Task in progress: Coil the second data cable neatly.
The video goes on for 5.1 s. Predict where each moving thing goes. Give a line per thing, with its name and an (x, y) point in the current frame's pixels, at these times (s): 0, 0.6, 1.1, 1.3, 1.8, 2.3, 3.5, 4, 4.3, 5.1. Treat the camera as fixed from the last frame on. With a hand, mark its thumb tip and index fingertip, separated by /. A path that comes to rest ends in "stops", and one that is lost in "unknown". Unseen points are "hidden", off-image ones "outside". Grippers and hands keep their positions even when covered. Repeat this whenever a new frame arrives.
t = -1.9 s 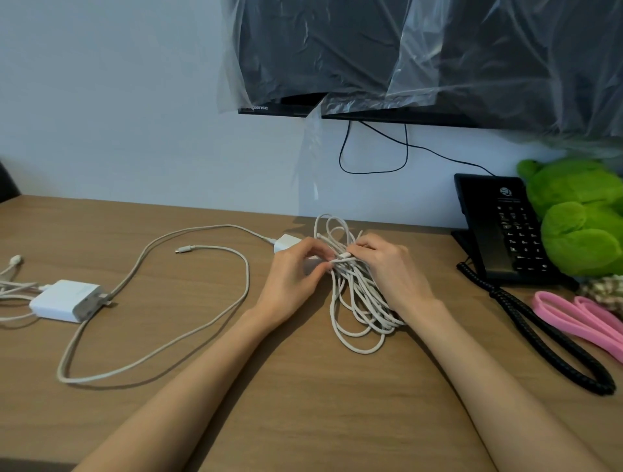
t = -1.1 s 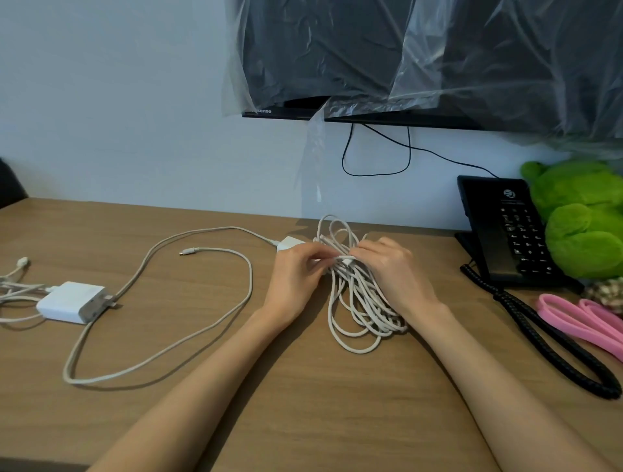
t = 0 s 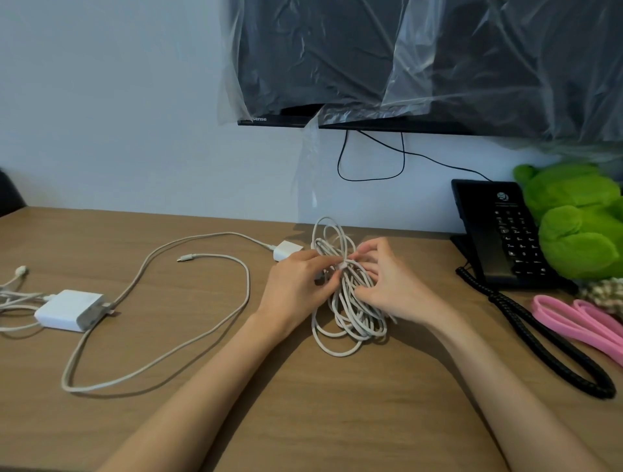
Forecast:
long white cable bundle with charger: (347, 286) (337, 282) (335, 277) (336, 276) (347, 272) (348, 274) (357, 276) (367, 271) (364, 271) (376, 256)
left hand: (343, 270)/(342, 256) (324, 257)/(328, 261) (320, 264)/(324, 267) (311, 260)/(313, 260) (291, 255)/(294, 259) (327, 268)/(327, 280) (310, 275)/(314, 279) (306, 272)/(307, 282) (297, 266)/(298, 274) (298, 268)/(297, 279)
right hand: (351, 290)/(353, 251) (315, 302)/(346, 249) (322, 282)/(343, 229) (333, 281)/(319, 248) (347, 281)/(330, 257) (335, 285)/(330, 258) (341, 293)/(357, 263) (359, 280)/(369, 273) (352, 279)/(361, 253) (362, 256)/(363, 268)

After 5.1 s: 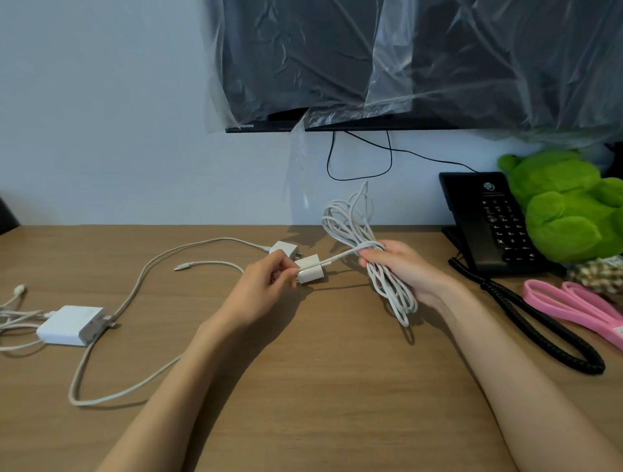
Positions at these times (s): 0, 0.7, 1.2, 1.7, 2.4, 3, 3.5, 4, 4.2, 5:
long white cable bundle with charger: (369, 252) (365, 245) (349, 252) (328, 294) (342, 289) (335, 289) (328, 293) stops
left hand: (294, 269)/(293, 280) (301, 265)/(302, 266) (286, 267)/(289, 258) (299, 249)/(304, 235) (328, 271)/(331, 257) (323, 277)/(329, 268) (312, 270)/(318, 269) (309, 271)/(309, 272) (312, 274)/(311, 271) (314, 275)/(319, 274)
right hand: (355, 253)/(357, 265) (352, 239)/(355, 250) (346, 251)/(340, 246) (324, 305)/(313, 291) (322, 298)/(344, 271) (320, 299)/(336, 279) (319, 279)/(321, 271) (323, 276)/(320, 273) (325, 274)/(323, 271) (328, 271)/(323, 267)

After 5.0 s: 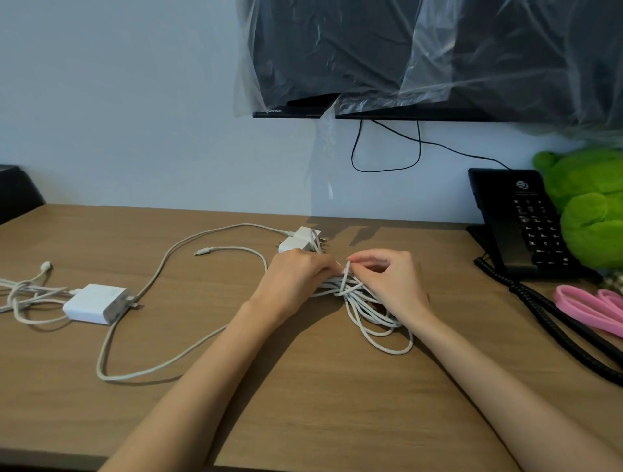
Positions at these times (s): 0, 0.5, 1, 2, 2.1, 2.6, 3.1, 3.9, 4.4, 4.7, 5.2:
long white cable bundle with charger: (349, 287) (346, 291) (347, 287) (342, 280) (341, 279) (362, 276) (351, 271) (344, 267) (338, 270) (324, 234) (271, 206)
left hand: (337, 268)/(341, 267) (334, 267)/(332, 265) (343, 277)/(352, 256) (318, 290)/(332, 244) (323, 290)/(334, 244) (325, 264)/(324, 233) (303, 243)/(307, 233) (304, 264)/(316, 237) (304, 258)/(307, 234) (278, 220)/(284, 197) (221, 194)/(223, 167)
right hand: (351, 264)/(347, 260) (343, 271)/(341, 265) (356, 260)/(358, 260) (326, 293)/(336, 252) (330, 290)/(334, 252) (358, 287)/(361, 256) (317, 288)/(332, 232) (334, 269)/(336, 246) (330, 264)/(328, 241) (317, 217)/(312, 193) (260, 186)/(254, 164)

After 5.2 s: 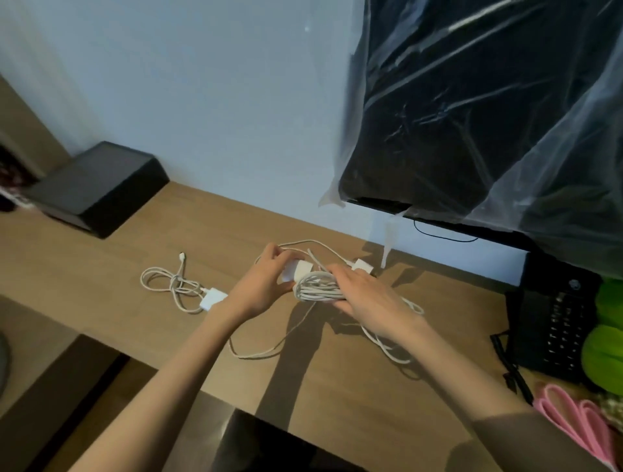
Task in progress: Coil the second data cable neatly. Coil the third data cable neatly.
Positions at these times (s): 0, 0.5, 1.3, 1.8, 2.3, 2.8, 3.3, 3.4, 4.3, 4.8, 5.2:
long white cable bundle with charger: (331, 288) (235, 262) (174, 239) (181, 240) stops
short white cable with small charger: (297, 244) (297, 244) (297, 244) (297, 244) (297, 244) (297, 244) (297, 244) (297, 244) (320, 274) (331, 293) (332, 257)
left hand: (298, 285)/(303, 257) (200, 259)/(202, 236) (137, 224)/(144, 213) (144, 226)/(152, 212) (159, 195)/(170, 181) (262, 232)/(270, 217) (325, 262)/(329, 245) (327, 260)/(328, 240) (316, 293)/(312, 264) (317, 292)/(323, 295) (317, 273)/(330, 258)
right hand: (325, 299)/(324, 270) (221, 270)/(219, 238) (160, 239)/(165, 224) (161, 237)/(167, 217) (192, 220)/(199, 205) (300, 256)/(302, 241) (348, 274)/(352, 253) (348, 272)/(353, 252) (338, 307)/(343, 287) (372, 343)/(377, 325) (356, 304)/(354, 299)

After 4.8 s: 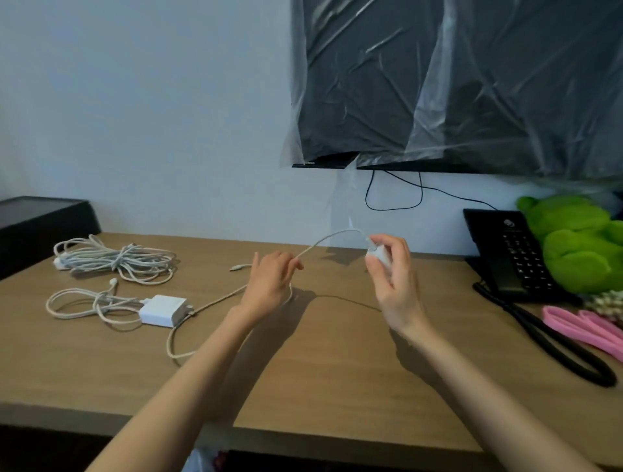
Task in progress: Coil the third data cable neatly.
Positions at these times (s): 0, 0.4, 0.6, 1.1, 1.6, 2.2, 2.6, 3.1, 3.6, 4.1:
short white cable with small charger: (310, 249) (302, 227) (293, 242) (317, 263) (326, 264) (342, 265) (341, 266) (330, 268) (340, 279) (360, 268)
left hand: (295, 256)/(301, 267) (290, 241)/(300, 225) (289, 239)/(291, 236) (317, 264)/(313, 270) (322, 262)/(317, 271) (316, 267)/(316, 275) (313, 254)/(320, 263) (287, 228)/(302, 237) (286, 230)/(297, 235) (352, 308)/(350, 310)
right hand: (369, 255)/(367, 241) (339, 260)/(335, 259) (329, 252)/(323, 263) (323, 249)/(316, 253) (324, 253)/(320, 260) (349, 242)/(340, 254) (345, 237)/(337, 250) (319, 262)/(324, 272) (333, 254)/(326, 266) (363, 231)/(353, 235)

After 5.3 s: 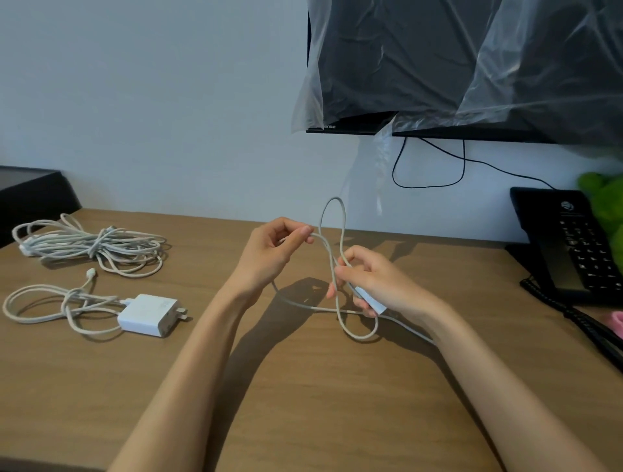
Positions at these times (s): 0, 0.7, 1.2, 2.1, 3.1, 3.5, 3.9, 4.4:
short white cable with small charger: (344, 274) (352, 265) (346, 257) (387, 229) (342, 256) (333, 265) (400, 227) (429, 215)
left hand: (307, 225)/(312, 233) (328, 263)/(339, 230) (310, 250)/(306, 248) (304, 233)/(316, 237) (306, 232)/(313, 239) (302, 226)/(304, 234) (313, 229)/(319, 224) (336, 258)/(352, 269)
right hand: (334, 269)/(339, 274) (353, 264)/(348, 266) (348, 258)/(353, 270) (387, 226)/(387, 244) (341, 256)/(343, 260) (331, 265)/(331, 269) (388, 206)/(385, 221) (431, 190)/(423, 200)

